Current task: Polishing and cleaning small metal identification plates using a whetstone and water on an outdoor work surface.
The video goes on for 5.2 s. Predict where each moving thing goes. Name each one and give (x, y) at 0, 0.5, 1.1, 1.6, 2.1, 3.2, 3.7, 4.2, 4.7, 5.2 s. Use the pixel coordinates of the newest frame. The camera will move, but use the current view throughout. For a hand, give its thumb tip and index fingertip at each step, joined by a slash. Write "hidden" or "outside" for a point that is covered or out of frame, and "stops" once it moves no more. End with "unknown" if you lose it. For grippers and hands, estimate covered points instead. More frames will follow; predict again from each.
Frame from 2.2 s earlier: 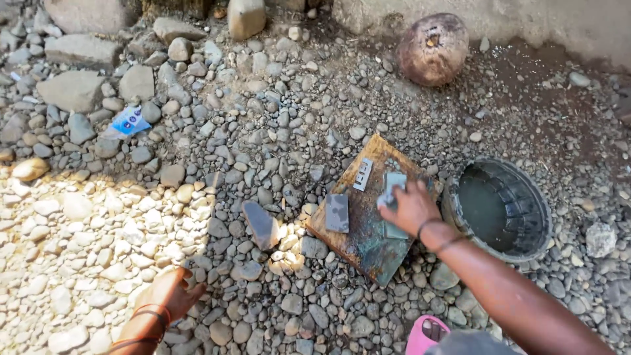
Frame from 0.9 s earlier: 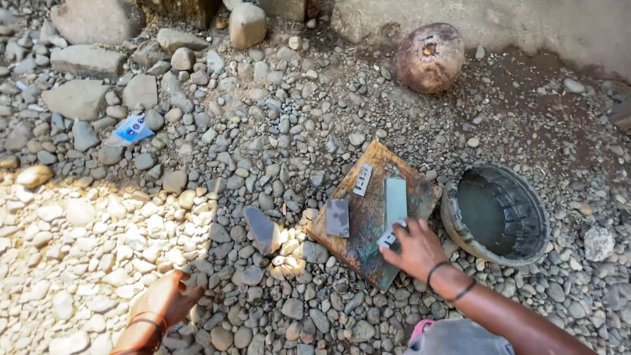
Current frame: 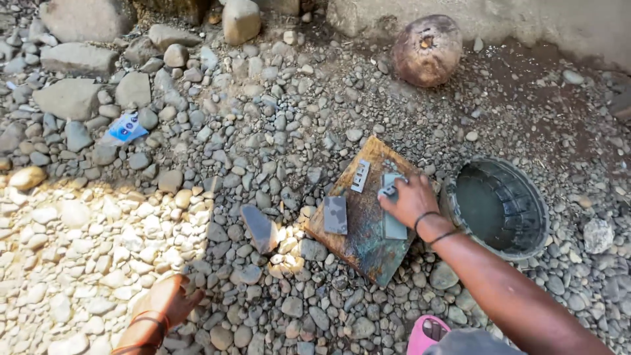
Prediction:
small slotted metal plate: (389, 189) (387, 229) (385, 201) (385, 231) (384, 191) (387, 202) (387, 223) (385, 194) (383, 234) (384, 191)
left hand: (202, 295)/(186, 284) (206, 289)/(188, 278) (206, 292)/(187, 280) (207, 289)/(189, 277) (207, 291)/(187, 281) (205, 289)/(185, 274) (209, 289)/(190, 274) (203, 291)/(183, 277) (207, 287)/(189, 271) (209, 291)/(187, 274)
right hand: (380, 205)/(398, 196) (379, 236)/(393, 216) (378, 211)/(394, 200) (379, 244)/(392, 221) (374, 206)/(389, 192) (379, 212)/(395, 197) (381, 236)/(393, 210) (377, 211)/(393, 197) (377, 240)/(390, 217) (375, 202)/(393, 189)

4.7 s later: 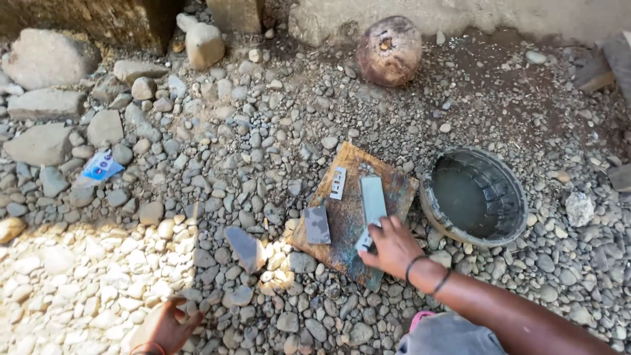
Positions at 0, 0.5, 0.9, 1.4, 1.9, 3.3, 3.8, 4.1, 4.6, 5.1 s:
small slotted metal plate: (367, 238) (364, 195) (369, 200) (370, 233) (369, 196) (376, 189) (380, 229) (380, 222) (379, 207) (364, 203)
right hand: (361, 245)/(373, 220) (356, 207)/(372, 191) (361, 206)/(379, 197) (364, 245)/(372, 217) (359, 213)/(375, 198) (367, 205)/(384, 191) (370, 238)/(383, 217) (371, 228)/(381, 206) (368, 217)/(383, 202) (356, 215)/(371, 196)

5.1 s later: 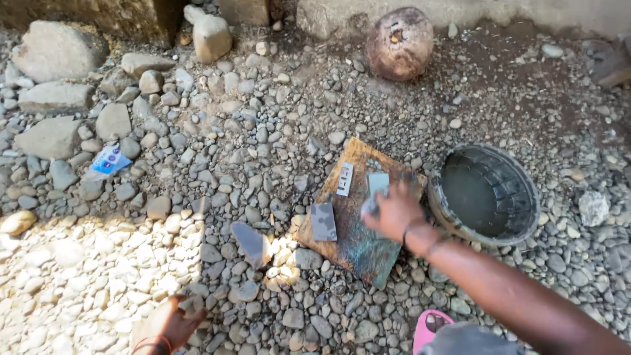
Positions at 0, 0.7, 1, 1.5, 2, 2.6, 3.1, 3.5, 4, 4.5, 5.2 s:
small slotted metal plate: (372, 204) (370, 219) (371, 196) (376, 237) (383, 189) (389, 214) (375, 203) (371, 227) (382, 209) (387, 167) (459, 201)
left hand: (204, 315)/(180, 300) (205, 315)/(183, 300) (208, 318)/(186, 304) (206, 314)/(182, 301) (205, 321)/(179, 308) (201, 315)/(178, 305) (201, 316)/(176, 305) (204, 313)/(180, 303) (199, 317)/(183, 305) (196, 324)/(188, 315) (241, 282)/(215, 270)
right hand: (364, 217)/(379, 198) (364, 232)/(378, 210) (363, 208)/(380, 198) (370, 244)/(380, 219) (374, 201)/(391, 186) (378, 232)/(390, 211) (368, 213)/(383, 201) (366, 243)/(378, 222) (373, 219)/(387, 204) (379, 174)/(398, 163) (454, 214)/(461, 191)

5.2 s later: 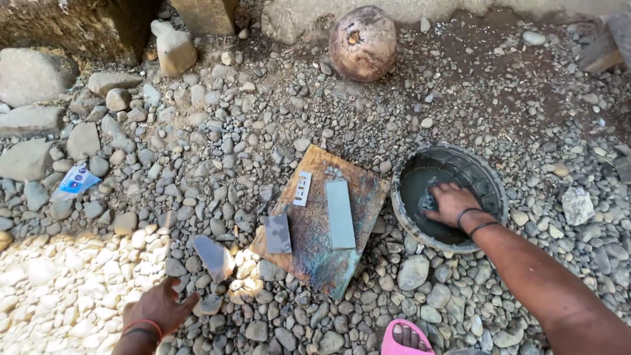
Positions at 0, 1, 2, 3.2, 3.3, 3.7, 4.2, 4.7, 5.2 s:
small slotted metal plate: (430, 201) (416, 297) (430, 310) (406, 324) (414, 322) (426, 317) (350, 264) stops
left hand: (198, 296)/(175, 284) (371, 337)/(375, 302) (380, 348)/(379, 326) (383, 337)/(389, 332) (381, 351)/(393, 310) (388, 349)/(402, 322) (361, 301)/(309, 219) (356, 297)/(304, 220) (354, 296)/(305, 222)
right hand: (424, 214)/(432, 189) (468, 277)/(350, 255) (471, 322)/(382, 306) unknown

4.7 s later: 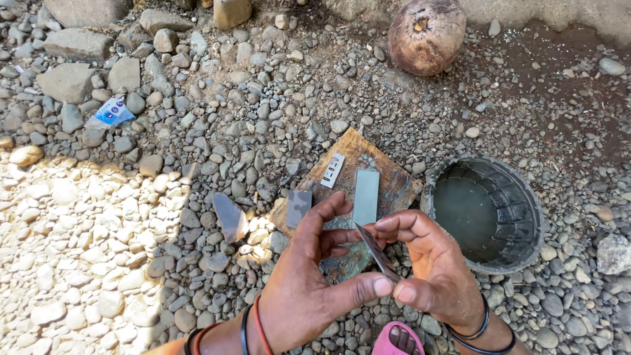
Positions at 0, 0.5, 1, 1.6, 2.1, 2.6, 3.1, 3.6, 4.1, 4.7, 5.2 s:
small slotted metal plate: (378, 253) (376, 253) (376, 250) (378, 249) (375, 249) (376, 250) (380, 251) (404, 250) (418, 216) (454, 207) (385, 205)
left hand: (383, 286)/(338, 197) (382, 285)/(337, 199) (383, 284)/(331, 199) (386, 284)/(332, 199) (385, 285)/(334, 200) (383, 284)/(329, 199) (389, 290)/(331, 197) (388, 283)/(340, 197) (373, 277)/(330, 195) (330, 249)/(300, 190) (219, 211)/(200, 196)
right hand: (402, 284)/(381, 225) (403, 282)/(378, 225) (406, 285)/(381, 225) (407, 282)/(380, 225) (405, 284)/(375, 233) (404, 285)/(374, 233) (416, 286)/(378, 233) (450, 273)/(390, 229) (449, 243)/(416, 199) (449, 224)/(460, 200) (373, 225)/(388, 197)

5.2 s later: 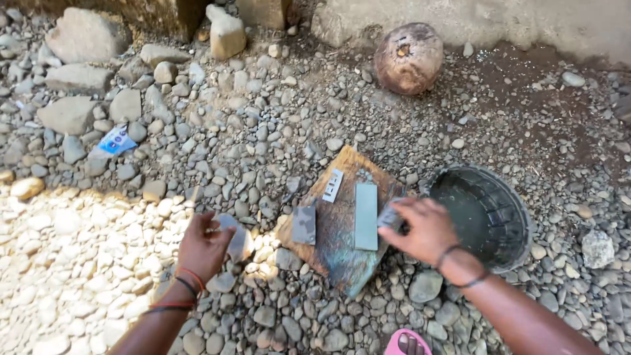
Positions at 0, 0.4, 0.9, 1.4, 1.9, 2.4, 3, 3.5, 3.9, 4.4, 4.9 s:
small slotted metal plate: (391, 214) (361, 218) (357, 241) (357, 202) (354, 244) (355, 210) (355, 245) (358, 202) (356, 209) (355, 243) (358, 203)
left hand: (232, 229)/(212, 216) (194, 296)/(181, 272) (188, 279)/(176, 261) (178, 286)/(158, 276) (180, 282)/(161, 264) (184, 284)/(165, 264) (181, 281)/(159, 264) (184, 286)/(161, 269) (184, 280)/(161, 260) (181, 283)/(159, 269) (182, 283)/(164, 268)
right hand: (382, 233)/(393, 206) (351, 232)/(366, 210) (350, 251)/(365, 226) (347, 219)/(362, 201) (345, 263)/(357, 231) (346, 218)/(362, 207) (347, 247)/(359, 222) (348, 218)/(364, 203) (347, 220)/(365, 206) (347, 257)/(362, 232) (349, 217)/(366, 204)

